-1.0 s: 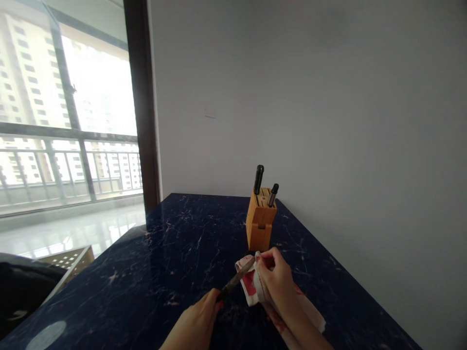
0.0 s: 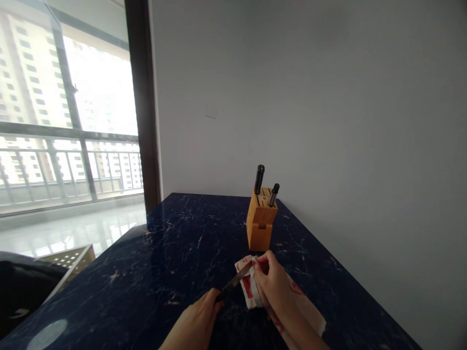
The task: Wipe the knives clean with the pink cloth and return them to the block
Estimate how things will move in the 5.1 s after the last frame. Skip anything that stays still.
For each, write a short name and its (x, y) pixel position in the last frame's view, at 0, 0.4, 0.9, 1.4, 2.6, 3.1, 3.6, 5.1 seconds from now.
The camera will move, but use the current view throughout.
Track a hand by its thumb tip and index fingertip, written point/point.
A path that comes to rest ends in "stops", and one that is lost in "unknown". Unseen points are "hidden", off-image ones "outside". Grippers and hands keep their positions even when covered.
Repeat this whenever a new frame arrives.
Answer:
right hand: (257, 262)/(259, 265) (249, 267)/(247, 270) (249, 267)/(249, 271) (252, 266)/(252, 268) (255, 265)/(254, 267) (260, 261)/(261, 261) (250, 270)/(249, 272) (240, 282)/(236, 284)

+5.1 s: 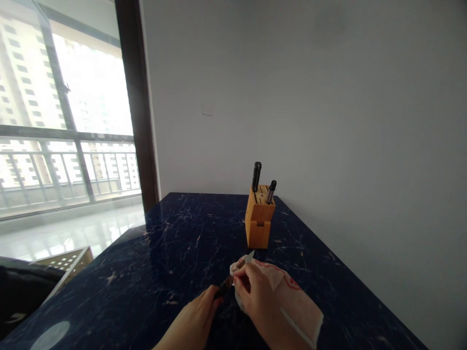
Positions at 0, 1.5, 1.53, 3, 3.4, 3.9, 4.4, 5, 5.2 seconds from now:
right hand: (238, 280)/(234, 282) (243, 281)/(236, 281) (242, 282)/(234, 281) (234, 284)/(228, 287) (232, 287)/(227, 288) (235, 284)/(230, 285) (256, 256)/(254, 259) (233, 284)/(229, 287) (233, 286)/(228, 289)

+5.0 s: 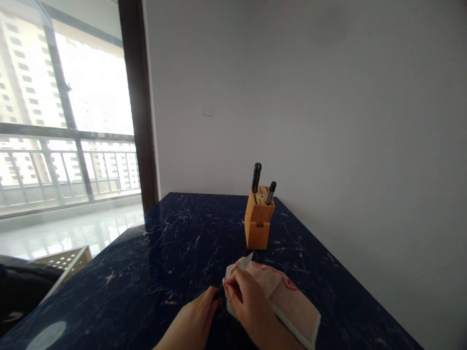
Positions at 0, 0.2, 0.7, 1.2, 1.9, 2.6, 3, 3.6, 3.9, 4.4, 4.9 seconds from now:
small black-handled knife: (229, 279) (227, 276) (219, 274) (229, 278) (229, 280) (231, 283) (231, 283) (228, 281) (228, 281) (229, 283) (231, 285)
left hand: (217, 299)/(223, 301) (216, 297)/(222, 296) (218, 288)/(214, 290) (222, 293)/(222, 297) (223, 296)/(221, 301) (224, 300)/(221, 305) (224, 300)/(222, 304) (224, 299)/(223, 302) (223, 299)/(221, 303) stops
right hand: (232, 284)/(228, 287) (232, 287)/(227, 289) (240, 277)/(235, 278) (238, 275)/(234, 276) (239, 272)/(238, 276) (253, 256)/(253, 259) (245, 265)/(241, 263) (237, 281)/(233, 286) (239, 280)/(237, 284) (243, 276)/(238, 279) (254, 261)/(254, 266)

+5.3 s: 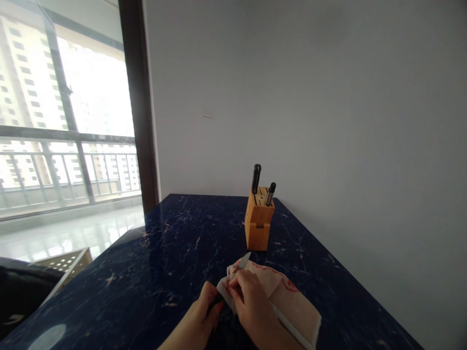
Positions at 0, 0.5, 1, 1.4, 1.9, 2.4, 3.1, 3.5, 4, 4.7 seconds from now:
small black-handled knife: (228, 282) (230, 284) (227, 280) (226, 272) (226, 271) (226, 271) (228, 273) (227, 272) (222, 270) (227, 272)
left hand: (223, 302)/(224, 301) (225, 304)/(227, 298) (222, 296)/(221, 299) (221, 294)/(220, 291) (220, 294)/(220, 294) (221, 294)/(220, 297) (222, 297)/(219, 301) (223, 297)/(219, 303) (220, 291)/(219, 293) (222, 297)/(221, 298)

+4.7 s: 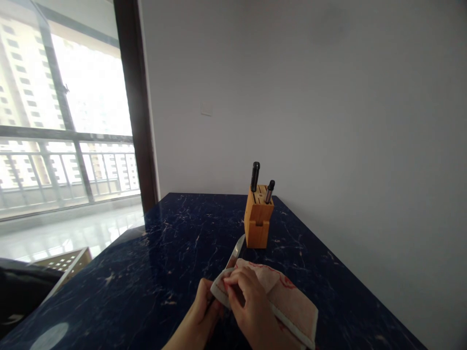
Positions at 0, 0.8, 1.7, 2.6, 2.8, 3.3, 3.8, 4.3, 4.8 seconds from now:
small black-handled knife: (226, 270) (231, 285) (193, 269) (199, 266) (202, 271) (208, 278) stops
pink patterned cloth: (273, 295) (273, 293) (272, 294) (277, 294) (277, 294) (281, 288) (279, 288) stops
left hand: (221, 296)/(220, 296) (227, 302)/(224, 304) (215, 279)/(211, 272) (209, 271)/(210, 271) (207, 272)/(208, 278) (214, 279)/(216, 287) (215, 279)/(217, 291) (216, 280)/(219, 287) (218, 281)/(220, 284)
right hand: (232, 287)/(226, 289) (254, 257)/(251, 258) (229, 287)/(222, 289) (231, 293)/(231, 285) (234, 295)/(237, 290) (237, 279)/(234, 280) (236, 278)/(232, 283) (235, 280)/(228, 281) (235, 279)/(228, 279)

